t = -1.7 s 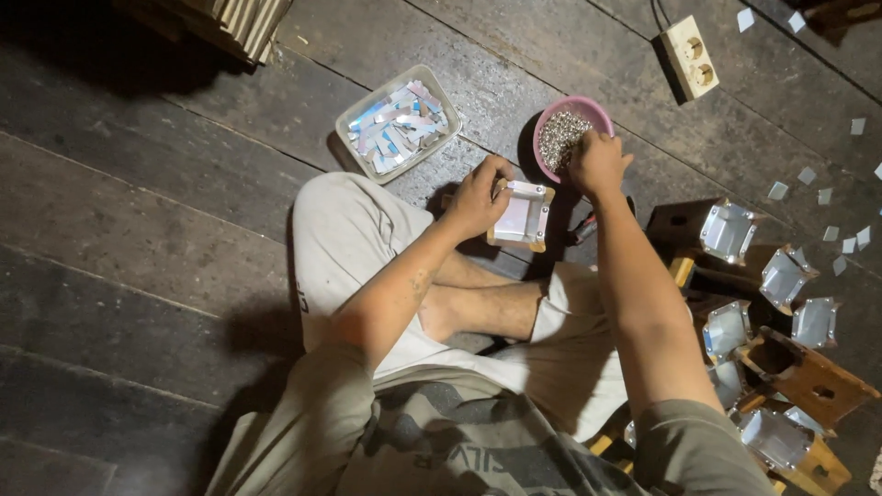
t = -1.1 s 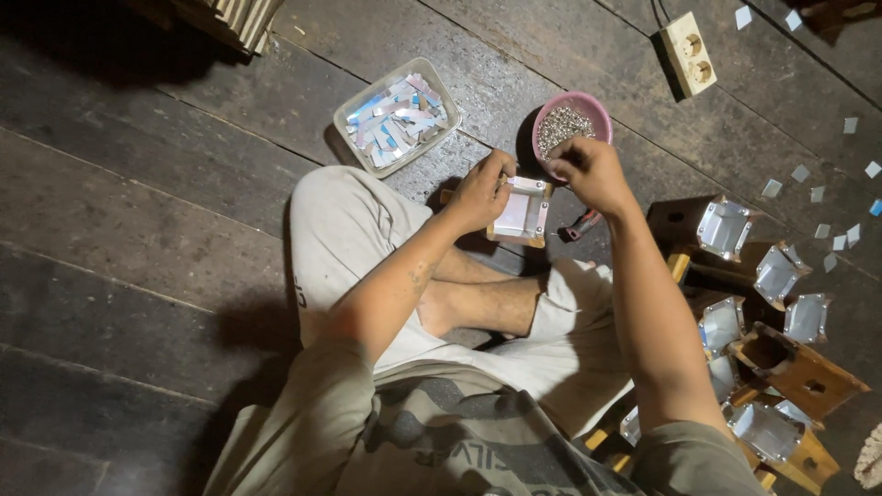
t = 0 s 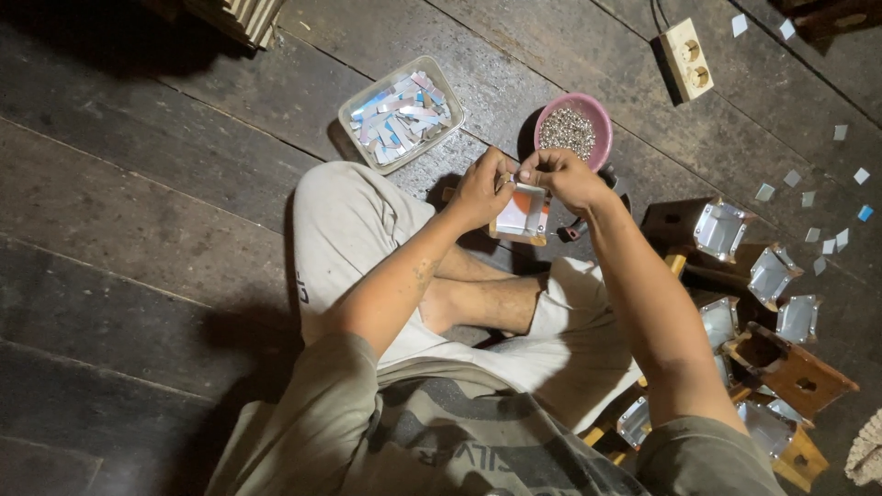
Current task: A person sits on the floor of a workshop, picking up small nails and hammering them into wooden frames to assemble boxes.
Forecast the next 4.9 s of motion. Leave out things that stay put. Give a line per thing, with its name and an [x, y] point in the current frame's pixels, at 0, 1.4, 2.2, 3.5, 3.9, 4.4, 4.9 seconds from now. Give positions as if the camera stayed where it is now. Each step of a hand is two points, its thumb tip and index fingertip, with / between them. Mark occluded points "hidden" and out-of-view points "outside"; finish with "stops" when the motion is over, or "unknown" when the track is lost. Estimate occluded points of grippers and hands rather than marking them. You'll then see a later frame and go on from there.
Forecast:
claw hammer with red and black handle: [579, 225] [613, 202] [620, 218] [567, 209] [574, 216] [638, 198] [625, 202]
wooden box with shiny metal end: [521, 214] [501, 206] [515, 208] [510, 208] [513, 207] [510, 207] [506, 200]
left hand: [511, 187]/[502, 174] [502, 180]/[490, 173] [505, 184]/[497, 175] [498, 185]/[489, 180] [501, 185]/[492, 176] [504, 194]/[500, 163] [526, 187]/[548, 172]
right hand: [515, 178]/[517, 175] [574, 207]/[594, 206] [590, 236]/[632, 214] [533, 238]/[561, 208] [540, 235]/[557, 208] [616, 194]/[629, 192] [599, 212]/[617, 206]

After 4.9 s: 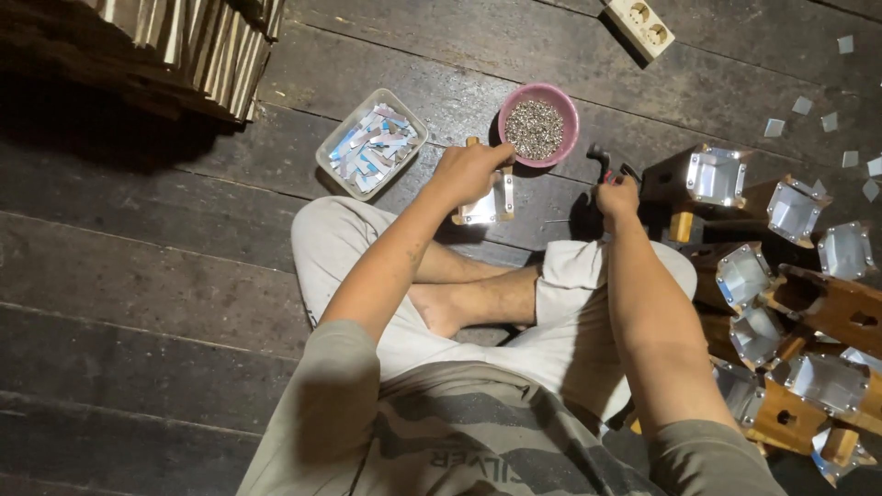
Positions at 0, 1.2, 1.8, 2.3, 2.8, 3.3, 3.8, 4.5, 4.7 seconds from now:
small metal strip: hidden [375, 136] [483, 169] [489, 167] [490, 169] stops
left hand: [495, 178]/[512, 158] [370, 138]/[375, 131] [469, 171]/[473, 168] [483, 175]/[489, 167] [483, 172]/[493, 158] stops
right hand: [594, 188]/[614, 179] [604, 167]/[627, 153] [501, 175]/[497, 168] [498, 177]/[498, 169] [564, 216]/[563, 222] [553, 183]/[550, 176] [546, 164]/[544, 158] [510, 171]/[514, 165] [508, 172]/[514, 165]

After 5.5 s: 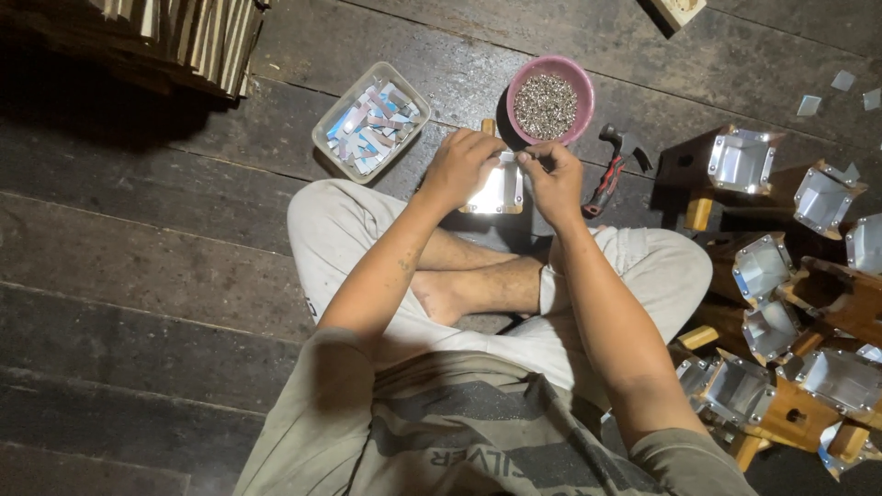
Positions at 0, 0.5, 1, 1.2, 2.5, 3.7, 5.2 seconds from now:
claw hammer with red and black handle: [613, 165] [613, 165] [613, 165] [613, 165] [613, 165] [627, 159] [567, 166]
left hand: [497, 163]/[502, 149] [497, 159]/[500, 156] [496, 161]/[502, 139] [497, 163]/[501, 135] [500, 165]/[511, 127] [509, 165]/[504, 142] [497, 175]/[500, 133]
right hand: [521, 155]/[527, 150] [520, 154]/[526, 149] [530, 153]/[535, 147] [537, 147]/[558, 121] [511, 154]/[514, 156] [602, 174]/[635, 169] [535, 188]/[568, 138]

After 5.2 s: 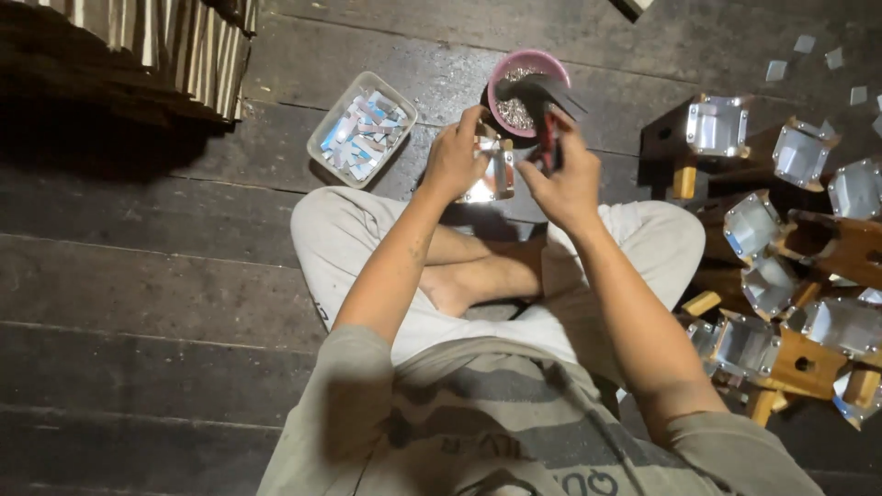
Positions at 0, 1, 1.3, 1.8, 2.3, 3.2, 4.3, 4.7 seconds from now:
claw hammer with red and black handle: [547, 121] [479, 111] [485, 98] [484, 98] [524, 76] [477, 100] [469, 116] [461, 117]
left hand: [486, 158]/[484, 117] [471, 151]/[461, 127] [467, 150]/[457, 125] [471, 153]/[464, 126] [473, 152]/[467, 131] [467, 152]/[457, 130] [468, 158]/[465, 145] [466, 154]/[469, 149]
right hand: [524, 162]/[549, 110] [493, 153]/[488, 118] [484, 140]/[495, 112] [484, 138]/[494, 112] [514, 120]/[532, 97] [480, 140]/[488, 117] [485, 151]/[482, 125] [470, 148]/[474, 119]

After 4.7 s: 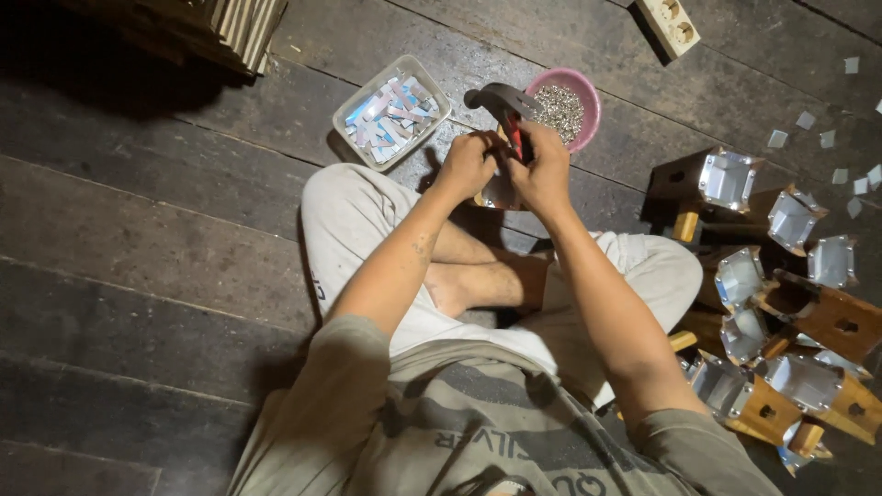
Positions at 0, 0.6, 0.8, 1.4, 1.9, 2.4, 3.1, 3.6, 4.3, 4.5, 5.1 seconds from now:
claw hammer with red and black handle: [511, 121] [543, 169] [576, 134] [668, 81] [629, 153] [605, 155] [586, 198] stops
wooden box with shiny metal end: [500, 185] [506, 181] [508, 178] [508, 178] [510, 176] [511, 176] [510, 176] [511, 177] [510, 180] [509, 179] [519, 181]
left hand: [490, 159]/[493, 155] [500, 152]/[504, 151] [499, 158]/[504, 149] [502, 160]/[505, 131] [506, 157]/[505, 134] [506, 158]/[504, 138] [504, 156]/[508, 136] [506, 158]/[507, 139] [506, 157]/[508, 141] [504, 158]/[508, 142] [515, 157]/[516, 141]
right hand: [503, 154]/[514, 126] [527, 202]/[551, 164] [537, 176]/[594, 131] [613, 113]/[635, 108] [581, 173]/[592, 168] [581, 177]/[610, 168] [551, 131]/[555, 114] [575, 115]/[574, 99] [523, 151]/[526, 129] [521, 154]/[521, 133] [522, 155]/[532, 138]

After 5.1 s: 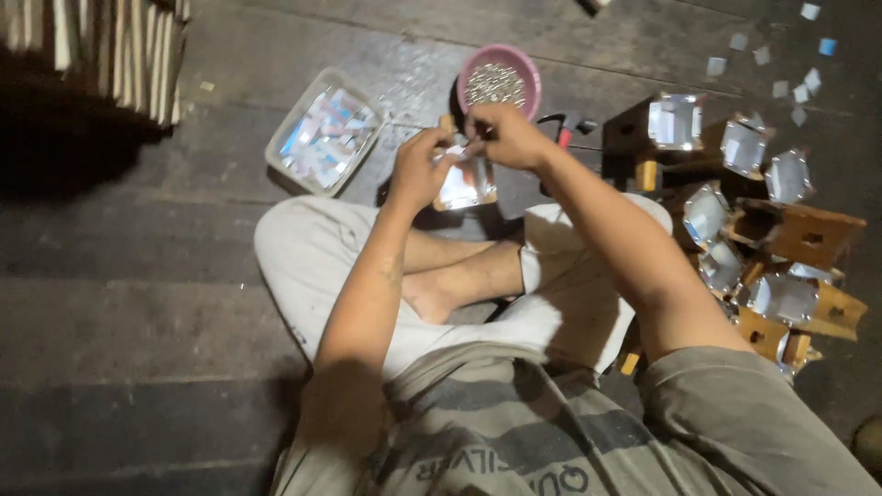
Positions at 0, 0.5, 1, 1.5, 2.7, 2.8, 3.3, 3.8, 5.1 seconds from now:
claw hammer with red and black handle: [564, 136] [564, 136] [564, 136] [564, 136] [551, 156] [529, 166] [489, 165] [487, 156] [554, 125]
left hand: [455, 156]/[453, 140] [454, 157]/[449, 141] [449, 160]/[445, 145] [449, 157]/[443, 144] [449, 158]/[443, 145] [449, 158]/[443, 146] [446, 157]/[445, 146] [440, 158]/[443, 148] [438, 160]/[434, 140]
right hand: [463, 152]/[468, 133] [460, 154]/[472, 138] [458, 156]/[466, 143] [460, 152]/[466, 140] [539, 191]/[562, 143] [525, 208]/[541, 174] [497, 201]/[490, 165] [497, 199]/[488, 153] [546, 128]/[560, 121]

